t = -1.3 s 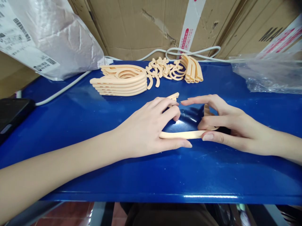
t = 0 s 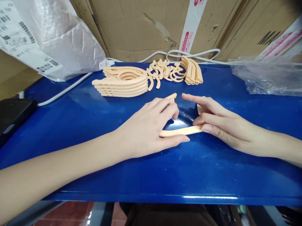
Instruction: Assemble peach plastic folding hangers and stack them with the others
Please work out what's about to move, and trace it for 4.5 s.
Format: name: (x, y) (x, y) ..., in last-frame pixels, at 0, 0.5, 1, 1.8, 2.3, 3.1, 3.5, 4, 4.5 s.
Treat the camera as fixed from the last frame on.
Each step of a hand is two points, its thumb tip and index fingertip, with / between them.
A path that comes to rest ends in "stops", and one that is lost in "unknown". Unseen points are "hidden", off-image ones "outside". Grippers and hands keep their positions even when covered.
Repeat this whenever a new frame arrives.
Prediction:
peach plastic folding hanger: (180, 130) (181, 129) (182, 123) (178, 126) (179, 127) (179, 129) (177, 130) (176, 129) (183, 136)
left hand: (189, 142)/(177, 125) (189, 146)/(177, 121) (187, 131)/(176, 120) (187, 142)/(171, 111) (188, 145)/(170, 107) (187, 146)/(174, 113) (186, 144)/(177, 116) (186, 142)/(180, 117) (184, 134)/(184, 120)
right hand: (201, 130)/(195, 133) (199, 142)/(196, 129) (202, 122)/(197, 118) (199, 136)/(192, 128) (201, 140)/(200, 134) (204, 141)/(192, 131) (204, 139)/(196, 140) (206, 133)/(194, 135) (206, 122)/(206, 129)

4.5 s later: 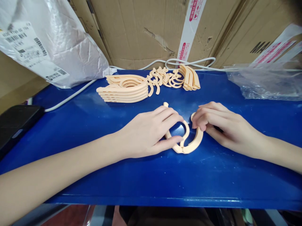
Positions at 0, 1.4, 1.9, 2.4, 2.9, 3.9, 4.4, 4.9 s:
peach plastic folding hanger: (182, 139) (177, 128) (169, 118) (159, 105) (147, 89) (125, 79) stops
left hand: (182, 138)/(183, 124) (172, 139)/(179, 119) unknown
right hand: (203, 126)/(203, 133) (197, 133)/(190, 121) (198, 127)/(190, 121) stops

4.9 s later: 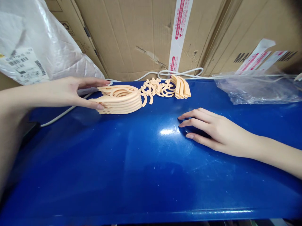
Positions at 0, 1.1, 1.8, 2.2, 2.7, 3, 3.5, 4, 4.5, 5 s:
left hand: (109, 103)/(108, 83) (107, 109)/(108, 83) (155, 122)/(159, 89) (164, 141)/(167, 120) stops
right hand: (189, 136)/(181, 130) (189, 137)/(181, 129) (189, 137)/(180, 130) (188, 136)/(180, 129) (188, 136)/(179, 128) (201, 98)/(198, 88) (202, 93)/(201, 88) (182, 94)/(175, 78) (175, 83)/(177, 78) (175, 83)/(180, 77)

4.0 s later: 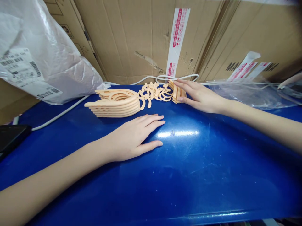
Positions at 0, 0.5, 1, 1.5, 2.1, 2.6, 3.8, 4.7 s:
pair of long peach hanger arms: hidden hidden hidden (177, 87) (182, 88) (184, 88) (184, 99) (174, 133)
right hand: (179, 99)/(173, 84) (173, 89)/(174, 83) (173, 88)/(177, 83) (171, 88)/(178, 83) (180, 88)/(181, 85) (179, 87)/(182, 83) (184, 100)/(180, 92) (174, 134)/(170, 125)

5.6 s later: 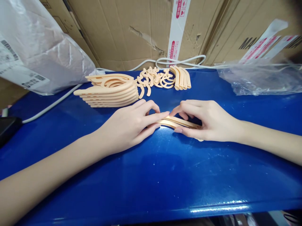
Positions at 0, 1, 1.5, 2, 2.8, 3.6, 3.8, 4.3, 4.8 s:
pair of long peach hanger arms: (176, 124) (171, 121) (170, 122) (174, 125) (175, 127) (175, 131) stops
peach plastic hanger hook: hidden hidden hidden hidden (165, 77) (148, 106) (149, 117) (154, 118) (154, 118)
left hand: (158, 123)/(169, 115) (154, 125)/(158, 119) (158, 124)/(149, 122) (158, 126)/(150, 125) (159, 128)/(151, 125) (159, 131)/(145, 128) (144, 114)/(147, 115) (149, 119)/(149, 119) (149, 118)/(151, 119)
right hand: (176, 132)/(174, 120) (177, 127)/(182, 124) (174, 126)/(184, 122) (160, 80)/(157, 71) (167, 80)/(170, 83) (154, 121)/(158, 119) (155, 121)/(155, 121) (161, 98)/(158, 99) (144, 83)/(149, 76)

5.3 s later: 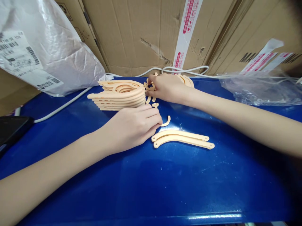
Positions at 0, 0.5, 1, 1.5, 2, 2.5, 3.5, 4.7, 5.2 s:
small curved peach hanger connectors: hidden hidden hidden hidden hidden (153, 86) (159, 88) (171, 86) (192, 106)
right hand: (147, 92)/(150, 85) (150, 92)/(146, 89) (150, 92)/(150, 90) (154, 91)/(149, 84) (156, 90)/(151, 82) (159, 95)/(154, 83) (161, 94)/(155, 76) (172, 96)/(165, 76) (197, 112)/(188, 100)

